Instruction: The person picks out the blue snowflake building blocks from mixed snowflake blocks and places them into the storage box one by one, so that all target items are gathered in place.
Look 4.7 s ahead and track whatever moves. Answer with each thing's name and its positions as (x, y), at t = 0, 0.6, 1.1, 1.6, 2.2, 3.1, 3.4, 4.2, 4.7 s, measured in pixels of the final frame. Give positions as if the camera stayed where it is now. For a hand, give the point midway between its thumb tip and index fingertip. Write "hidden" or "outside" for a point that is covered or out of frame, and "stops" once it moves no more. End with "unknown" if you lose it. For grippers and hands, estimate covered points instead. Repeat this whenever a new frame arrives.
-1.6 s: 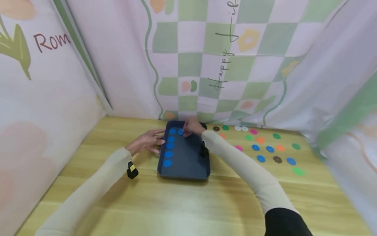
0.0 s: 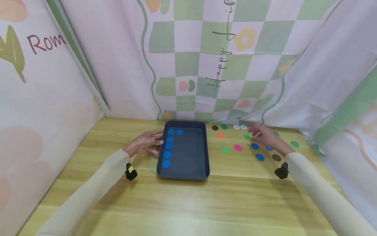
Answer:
blue snowflake block: (254, 146) (254, 145) (247, 140) (208, 132) (182, 138) stops
right hand: (256, 134) (260, 145) (253, 143) (216, 129) (191, 136) (203, 124) (214, 124) (264, 139) (265, 156)

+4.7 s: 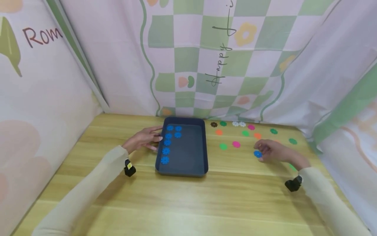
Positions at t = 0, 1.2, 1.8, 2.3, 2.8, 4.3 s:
blue snowflake block: (258, 154) (224, 132) (187, 139) (177, 142) stops
right hand: (264, 154) (235, 131) (198, 136) (188, 140) (188, 139) (272, 135)

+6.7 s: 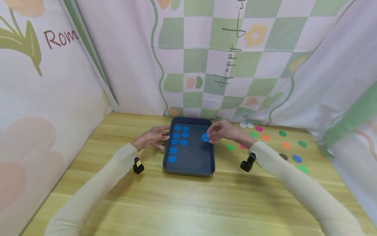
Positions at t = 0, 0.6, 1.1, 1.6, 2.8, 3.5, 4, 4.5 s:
blue snowflake block: (206, 138) (184, 151) stops
blue snowflake block: (297, 159) (297, 159) (297, 159) (297, 159) (297, 157) (295, 154) (262, 140) (214, 143)
right hand: (216, 136) (194, 149) (194, 146) (207, 136) (305, 154) (306, 156) (274, 139) (225, 141)

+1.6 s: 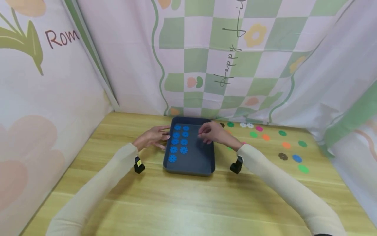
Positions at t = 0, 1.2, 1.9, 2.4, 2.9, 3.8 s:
blue snowflake block: (297, 158) (297, 157) (295, 154) (262, 140) (214, 143) hidden
right hand: (208, 135) (305, 154) (306, 155) (274, 139) (225, 141) unknown

